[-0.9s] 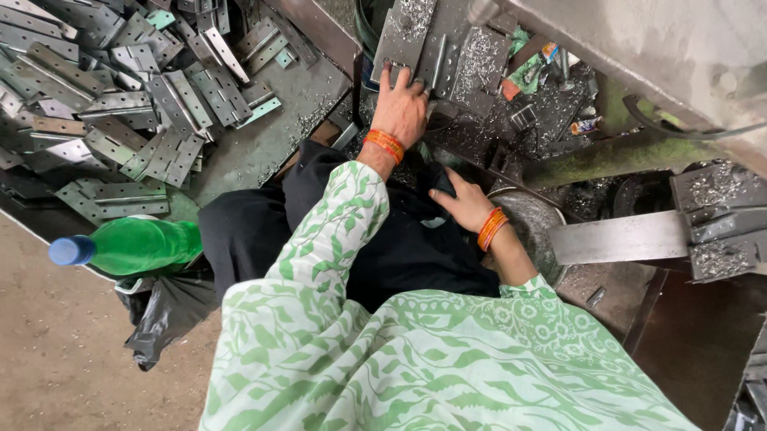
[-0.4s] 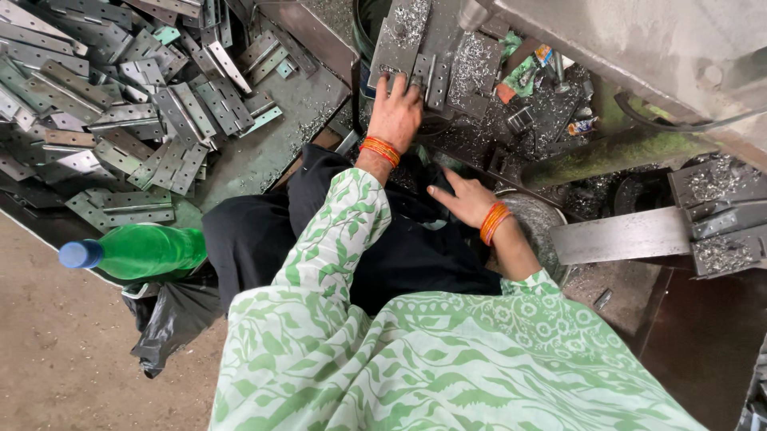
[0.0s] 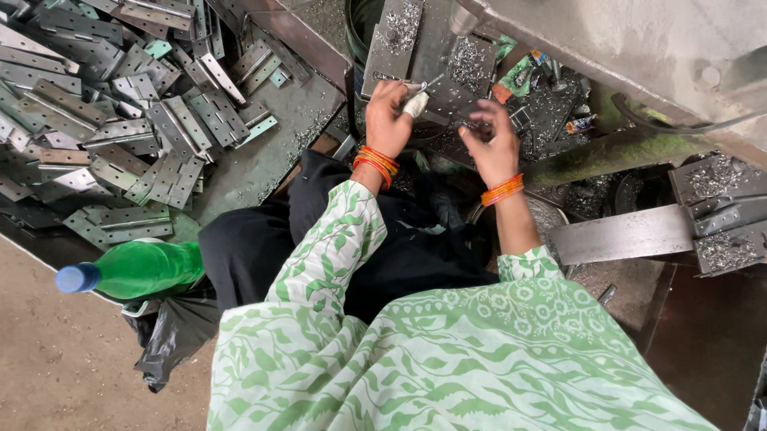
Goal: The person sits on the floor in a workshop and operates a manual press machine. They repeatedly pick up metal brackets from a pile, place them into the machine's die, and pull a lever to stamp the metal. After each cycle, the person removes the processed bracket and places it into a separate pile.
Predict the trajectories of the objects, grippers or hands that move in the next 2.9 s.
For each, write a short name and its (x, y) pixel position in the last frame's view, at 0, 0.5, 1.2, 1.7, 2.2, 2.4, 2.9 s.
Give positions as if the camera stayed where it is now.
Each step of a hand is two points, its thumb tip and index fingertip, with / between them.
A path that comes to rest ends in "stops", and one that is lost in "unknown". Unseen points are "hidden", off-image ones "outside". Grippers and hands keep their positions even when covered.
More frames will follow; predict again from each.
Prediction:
steel hinge bracket: (428, 85) (430, 85) (420, 71) (427, 65) (434, 64) (429, 61) (432, 47)
left hand: (410, 106)/(414, 88) (396, 91)/(386, 58) (413, 109)/(409, 102) (415, 101)/(414, 92) (414, 98)/(415, 85) (416, 97)/(416, 84) (420, 91)/(419, 80)
right hand: (462, 132)/(483, 101) (446, 118)/(444, 106) (419, 206)/(430, 166) (417, 218)/(431, 173) (416, 227)/(430, 187) (425, 224)/(438, 178) (419, 227)/(432, 188)

